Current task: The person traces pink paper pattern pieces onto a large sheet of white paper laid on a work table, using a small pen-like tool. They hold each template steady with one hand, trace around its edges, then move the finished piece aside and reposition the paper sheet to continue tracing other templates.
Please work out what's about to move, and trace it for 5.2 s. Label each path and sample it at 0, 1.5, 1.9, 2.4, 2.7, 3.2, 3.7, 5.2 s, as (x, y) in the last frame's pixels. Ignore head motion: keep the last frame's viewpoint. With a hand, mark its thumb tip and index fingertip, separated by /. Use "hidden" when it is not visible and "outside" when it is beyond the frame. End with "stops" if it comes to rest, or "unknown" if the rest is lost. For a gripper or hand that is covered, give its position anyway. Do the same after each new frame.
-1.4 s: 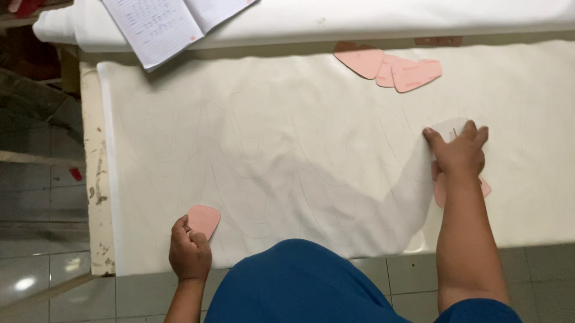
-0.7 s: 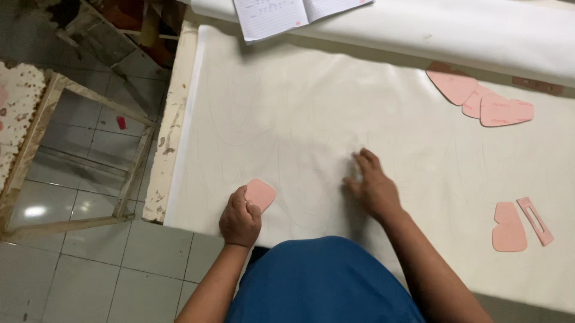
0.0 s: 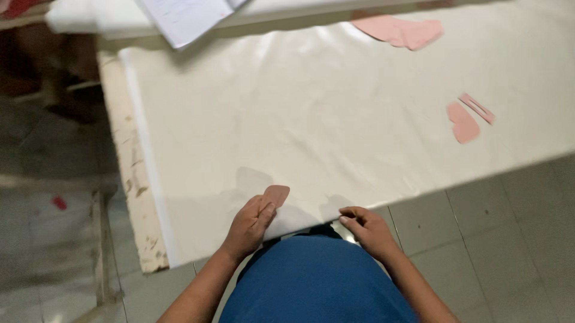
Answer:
notched pink template with red print: (274, 197) (505, 322) (573, 289) outside outside outside outside outside
left hand: (273, 205)/(277, 205) (449, 214)/(450, 184) (546, 168)/(556, 141) outside outside outside outside outside
right hand: (342, 219)/(341, 212) outside (569, 288)/(565, 294) outside outside outside outside outside

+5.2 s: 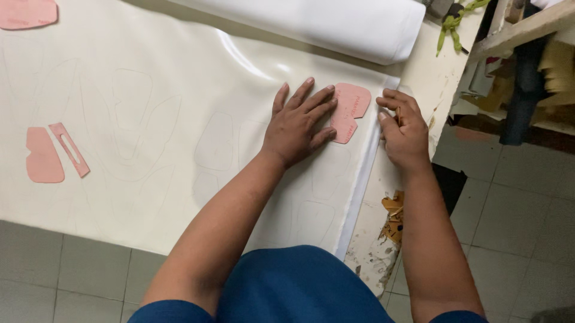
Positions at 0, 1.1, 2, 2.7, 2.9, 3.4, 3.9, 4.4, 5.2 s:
notched pink template with red print: (349, 111) (346, 111) (346, 110) (339, 94) (334, 115) (346, 99) (350, 101) (350, 103) (349, 110)
thin gold pen: (398, 115) (387, 121) (384, 113) (335, 102) (333, 99) (360, 75) (376, 110) (368, 116) (358, 143)
left hand: (334, 131)/(335, 99) (332, 127)/(334, 96) (328, 128)/(334, 109) (349, 140)/(352, 133) (352, 136)/(356, 126) (351, 124)/(341, 104) (337, 124)/(336, 129) (334, 124)/(336, 127) (333, 119)/(335, 125)
right hand: (381, 113)/(376, 97) (373, 120)/(369, 102) (380, 114)/(373, 108) (326, 106)/(331, 112) (327, 98)/(332, 99) (355, 75)/(358, 76) (373, 110)/(377, 111) (363, 117)/(366, 117) (353, 145)/(357, 143)

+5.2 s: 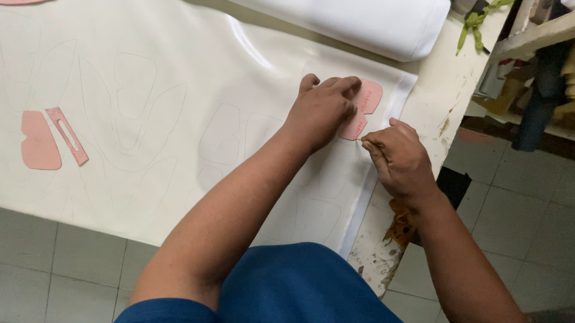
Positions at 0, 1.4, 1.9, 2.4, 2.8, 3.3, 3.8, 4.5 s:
notched pink template with red print: (361, 106) (343, 128) (252, 192) (251, 193) (244, 197) (239, 208) (112, 274) hidden
thin gold pen: (369, 142) (428, 118) (388, 113) (384, 118) (324, 174) (304, 209) (210, 199) (42, 82)
left hand: (344, 115)/(345, 121) (327, 150)/(335, 129) (253, 217)/(248, 195) (257, 222)/(247, 196) (260, 225)/(238, 200) (256, 230)/(230, 192) (102, 278)/(89, 257) outside
right hand: (364, 143)/(368, 141) (414, 118)/(399, 123) (379, 106)/(372, 99) (373, 110)/(365, 108) (314, 169)/(307, 167) (295, 207)/(288, 222) (194, 200)/(195, 193) (15, 58)/(22, 56)

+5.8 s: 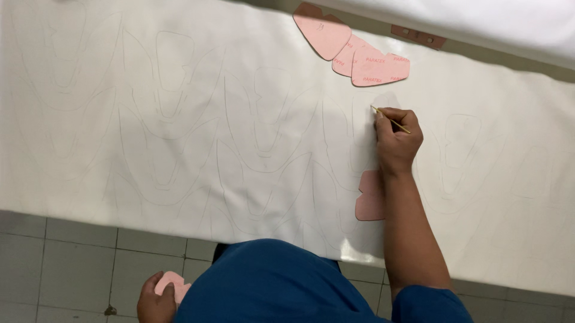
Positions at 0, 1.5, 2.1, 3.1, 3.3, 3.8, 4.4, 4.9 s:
notched pink template with red print: (173, 286) (104, 274) (100, 264) (90, 257) (89, 260) (54, 255) (79, 187) (172, 240)
thin gold pen: (393, 121) (277, 94) (178, 45) (56, 5) (49, 0) (52, 8) (126, 188) hidden
left hand: (170, 278)/(157, 267) (102, 266)/(97, 256) (93, 251)/(90, 240) (80, 249)/(92, 246) (81, 252)/(94, 249) (34, 256)/(36, 251) (10, 184)/(18, 150) outside
right hand: (382, 114)/(385, 115) (266, 87)/(268, 87) (166, 42)/(170, 41) (43, 6)/(46, 2) outside (36, 2)/(40, 11) (116, 195)/(124, 192) (177, 256)/(179, 250)

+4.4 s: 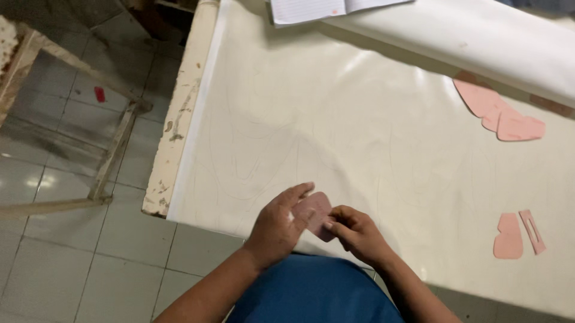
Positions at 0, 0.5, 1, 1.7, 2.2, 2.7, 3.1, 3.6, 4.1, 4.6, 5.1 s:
notched pink template with red print: (314, 215) (361, 285) outside outside outside outside stops
plain notched pink template: (508, 238) (508, 238) (508, 238) (508, 238) (508, 238) (508, 238) (508, 238) (508, 238) (508, 238) (508, 238) (503, 258)
thin gold pen: (332, 218) hidden hidden outside outside outside outside outside outside outside outside
large glossy white sheet: (386, 161) (386, 161) (386, 161) (386, 161) (386, 161) (386, 161) (421, 172) (427, 177) (440, 189) (459, 209) (493, 208)
left hand: (315, 212)/(310, 182) outside outside outside (497, 204)/(479, 180) (476, 271)/(462, 252) (473, 295)/(454, 289) (478, 280)/(463, 284) (487, 277)/(478, 286) (488, 288)/(483, 298) (545, 290)/(530, 278)
right hand: (329, 223)/(324, 220) (361, 284)/(356, 279) outside outside outside outside outside outside outside outside outside

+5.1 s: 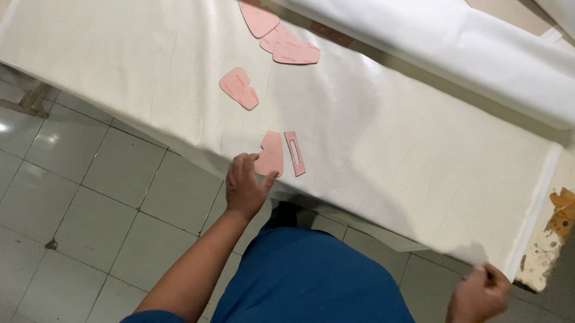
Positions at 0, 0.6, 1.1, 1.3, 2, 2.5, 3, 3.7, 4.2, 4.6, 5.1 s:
notched pink template with red print: (239, 88) (239, 88) (239, 88) (239, 88) (225, 50) (211, 185) (80, 200) outside outside outside outside
plain notched pink template: (270, 155) (264, 109) (281, 100) (268, 68) (252, 66) (232, 196) (148, 197) outside (13, 31) outside outside
rounded triangular pink template: (259, 19) (259, 19) (259, 19) (288, 50) (265, 67) (238, 162) (171, 175) (26, 109) (39, 30) outside outside
overlapping pair of pink templates: (289, 48) (289, 48) (306, 61) (302, 79) (311, 101) (244, 154) (173, 153) (9, 92) (27, 12) outside outside
thin gold pen: (407, 236) (317, 153) (306, 37) (306, 58) (315, 85) hidden hidden hidden hidden hidden hidden
left hand: (273, 172)/(256, 156) (267, 118)/(254, 101) (267, 100)/(264, 73) (264, 61)/(255, 10) (239, 54)/(244, 43) (207, 166)/(218, 168) (93, 177)/(109, 165) outside outside outside outside
right hand: (474, 265)/(479, 261) (303, 165)/(316, 141) (286, 64)/(307, 31) (286, 78)/(306, 61) (301, 89)/(307, 88) (232, 162)/(230, 164) (139, 159)/(142, 154) outside outside outside outside

